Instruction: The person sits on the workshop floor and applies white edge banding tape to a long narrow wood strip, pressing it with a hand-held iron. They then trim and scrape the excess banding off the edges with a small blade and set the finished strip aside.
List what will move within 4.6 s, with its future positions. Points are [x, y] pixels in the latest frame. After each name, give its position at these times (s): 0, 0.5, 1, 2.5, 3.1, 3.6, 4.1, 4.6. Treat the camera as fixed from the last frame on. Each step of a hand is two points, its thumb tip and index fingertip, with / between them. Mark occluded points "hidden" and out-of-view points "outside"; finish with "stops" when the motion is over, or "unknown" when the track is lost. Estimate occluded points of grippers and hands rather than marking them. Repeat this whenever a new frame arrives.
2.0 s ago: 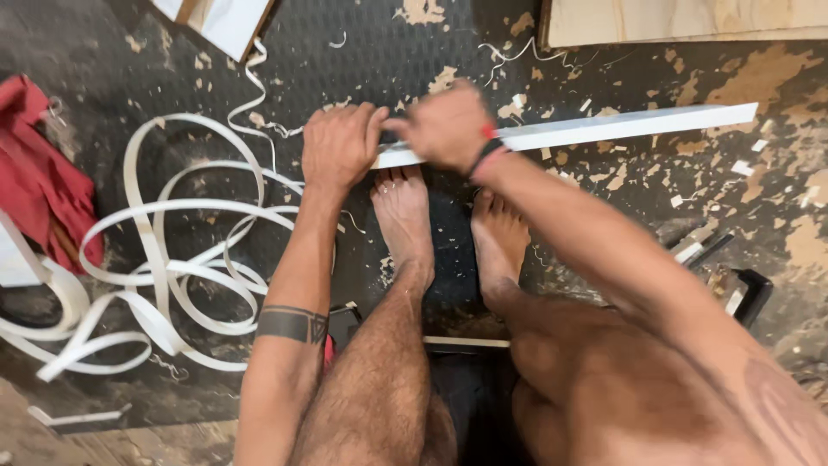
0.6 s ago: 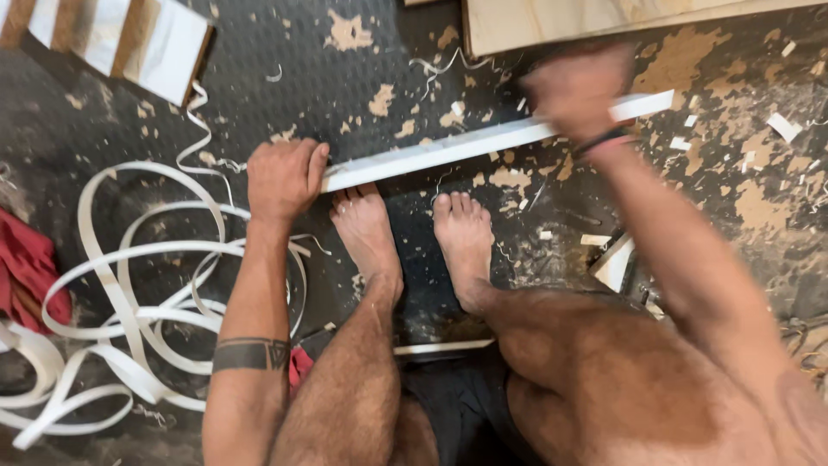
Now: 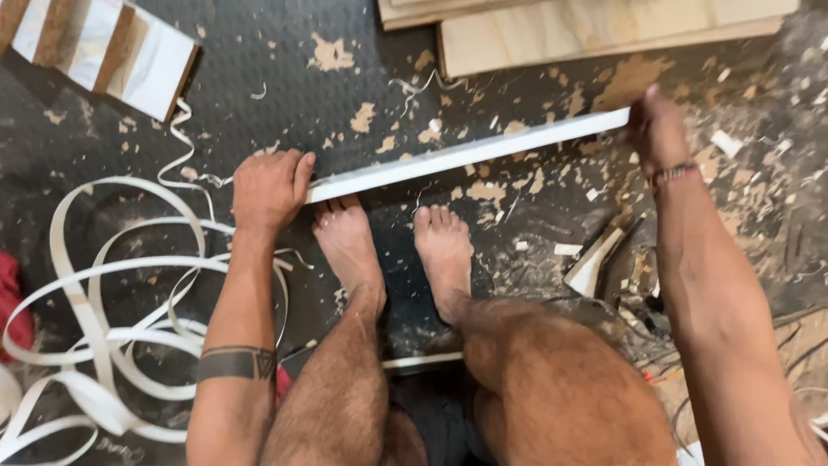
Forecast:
long marble-patterned wood strip: [446, 158] [449, 162] [452, 162] [415, 178] [374, 214] [371, 221] [370, 229] [387, 252]
dark flat scraper blade: hidden hidden hidden [535, 210] [562, 156] [548, 159] [409, 191] [213, 221]
left hand: [315, 151]/[300, 166] [320, 152]/[302, 168] [319, 155]/[302, 172] [232, 248]/[228, 233] [214, 267]/[163, 240] [222, 270]/[154, 237] [232, 279]/[131, 225] [252, 282]/[143, 229]
right hand: [657, 71]/[628, 92] [624, 116]/[634, 116] [639, 106]/[626, 115] [538, 203]/[549, 180] [565, 143]/[562, 132] [545, 152]/[540, 142] [407, 182]/[390, 181] [201, 230]/[195, 186]

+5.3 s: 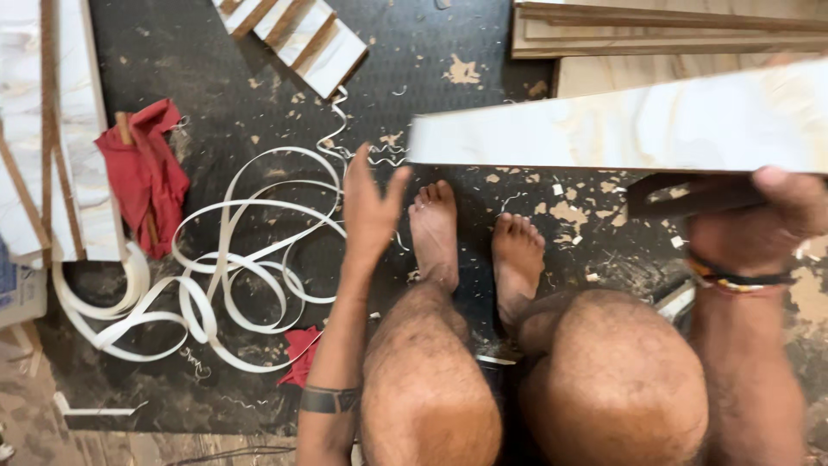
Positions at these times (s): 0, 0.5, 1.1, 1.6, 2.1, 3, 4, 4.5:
long marble-patterned wood strip: [634, 127] [493, 187] [456, 187] [454, 184] [446, 176] [507, 170] [455, 66] [134, 119]
dark flat scraper blade: [692, 195] [568, 261] [636, 169] [642, 161] [615, 163] hidden [519, 188] hidden
left hand: [407, 163]/[367, 135] [333, 186]/[320, 174] [319, 186]/[295, 159] [320, 182]/[293, 155] [312, 169]/[283, 139] [389, 171]/[324, 122] [483, 203]/[452, 146] [214, 234]/[149, 201]
right hand: [743, 167]/[755, 99] [566, 215]/[554, 211] [644, 157]/[644, 145] [631, 147]/[626, 140] [609, 151]/[596, 151] [537, 43]/[539, 69] [457, 123]/[465, 98] [546, 201]/[555, 203]

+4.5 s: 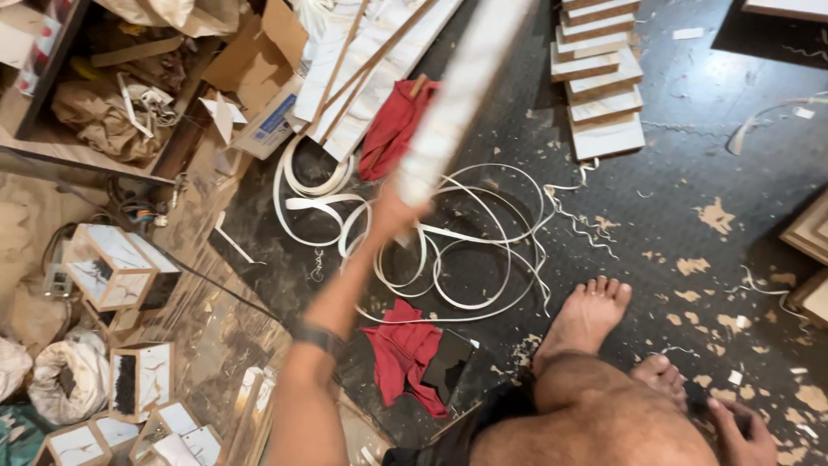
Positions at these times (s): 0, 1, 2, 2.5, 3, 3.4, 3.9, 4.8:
long marble-patterned wood strip: hidden hidden hidden hidden hidden [691, 315] [679, 315] [644, 291]
tangled white edge banding tape: [388, 233] [388, 233] [397, 221] [401, 224] [406, 225] [416, 220] [423, 228] [472, 229]
left hand: [436, 200]/[416, 149] [525, 255]/[536, 253] [514, 258]/[520, 246] [615, 343]/[626, 317] [629, 338]/[640, 316] [658, 358]/[671, 337] [539, 232]/[541, 219] [766, 376]/[803, 381]
right hand: [706, 381]/[709, 390] [725, 417]/[741, 436] unknown

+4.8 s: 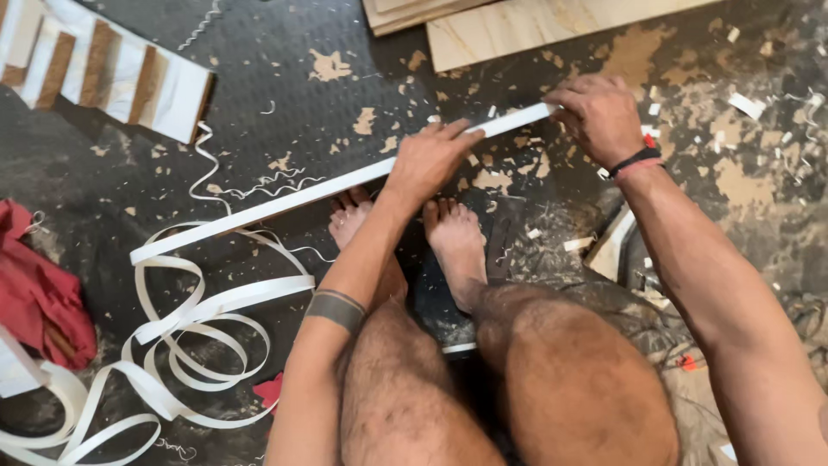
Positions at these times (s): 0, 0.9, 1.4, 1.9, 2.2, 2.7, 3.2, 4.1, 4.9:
long marble-patterned wood strip: [356, 180] [359, 181] [349, 183] [344, 182] [340, 186] [356, 179] [347, 184] [353, 181] [345, 185]
black-handled electric iron: [644, 265] [644, 265] [618, 194] [549, 112] [487, 134] [391, 163] [548, 125] [356, 182] [483, 147]
tangled white edge banding tape: [181, 317] [189, 311] [182, 322] [165, 330] stops
left hand: [469, 147]/[485, 125] [461, 148]/[486, 128] [459, 146]/[486, 125] [458, 145]/[484, 126] [445, 156]/[455, 141] [348, 196]/[348, 181] [352, 192]/[348, 184] [327, 200]/[317, 189] [330, 200]/[319, 189]
right hand: [548, 111]/[546, 99] [688, 212]/[690, 221] [658, 152]/[655, 166] [583, 51]/[606, 65] [517, 71]/[544, 78] [380, 133]/[394, 117] [595, 65]/[598, 49] [355, 163]/[360, 134] [548, 93]/[554, 81]

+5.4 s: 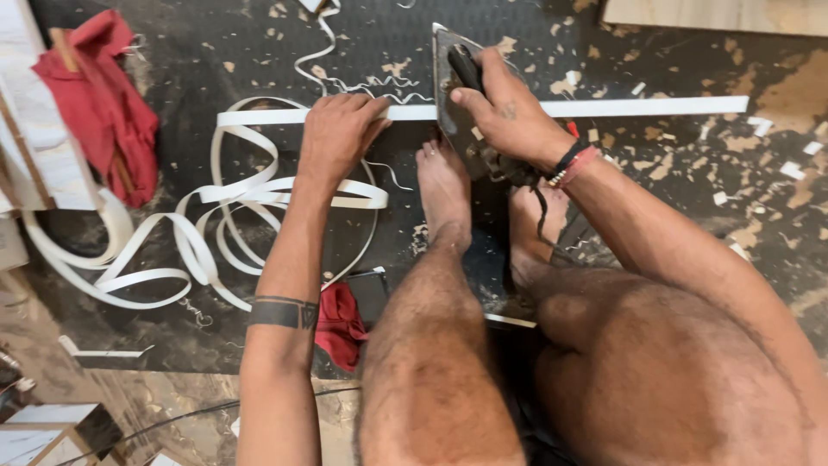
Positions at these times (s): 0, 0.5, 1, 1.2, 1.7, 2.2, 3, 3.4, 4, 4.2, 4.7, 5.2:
long marble-patterned wood strip: [479, 111] [569, 116] [626, 119] [627, 120] [603, 121] [612, 124] [626, 123] [625, 124] [622, 127] [622, 127] [641, 124] [669, 118]
black-handled electric iron: [474, 104] [566, 110] [582, 116] [520, 114] [464, 121] [445, 128] [450, 130] [451, 131] [445, 136] [441, 134] [473, 123] [554, 113]
tangled white edge banding tape: [226, 201] [233, 206] [247, 219] [239, 221] [226, 225] [228, 222] [230, 224] [230, 225] [235, 219] [222, 202] stops
left hand: [391, 123]/[385, 106] [460, 129]/[469, 110] [457, 125]/[456, 105] [453, 122]/[452, 104] [430, 113]/[422, 106] [438, 109]/[426, 106] [441, 103]/[434, 101] [448, 101]/[436, 102] [388, 143]/[381, 133] [380, 137]/[384, 105] [453, 130]/[452, 92] [467, 121]/[470, 102]
right hand: [458, 93]/[474, 68] [576, 95]/[587, 79] [594, 95]/[611, 87] [537, 97]/[552, 87] [489, 93]/[504, 78] [471, 93]/[487, 76] [474, 89]/[490, 69] [475, 87]/[490, 69] [472, 92]/[487, 71] [469, 94]/[484, 75] [493, 99]/[507, 87] [579, 93]/[593, 79]

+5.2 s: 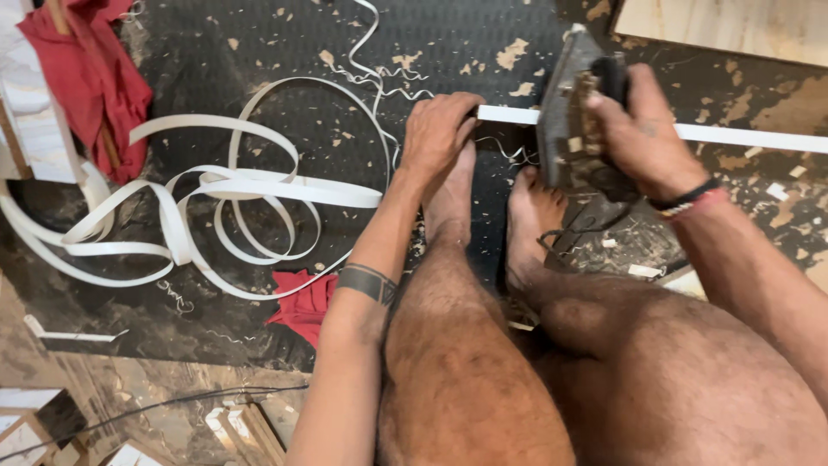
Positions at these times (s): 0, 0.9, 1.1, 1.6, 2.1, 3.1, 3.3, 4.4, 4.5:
long marble-patterned wood strip: [686, 132] [691, 132] [653, 123] [650, 112] [635, 113] [618, 115] [651, 105] [644, 108] [650, 110]
black-handled electric iron: [580, 116] [797, 319] [786, 338] [806, 300] stops
left hand: [475, 121]/[480, 101] [441, 114]/[445, 96] [402, 119]/[400, 82] [515, 128]/[516, 61] [439, 118]/[436, 50] [472, 56]/[459, 45] [470, 56]/[456, 50] [472, 67]/[451, 68] [467, 61]/[450, 65]
right hand: [593, 100]/[607, 87] [791, 301]/[790, 298] [771, 305]/[780, 299] [584, 69]/[593, 63] [546, 57]/[558, 86] [776, 68]/[763, 84] [579, 89]/[591, 71] [491, 91]/[513, 70] [497, 87]/[519, 68]

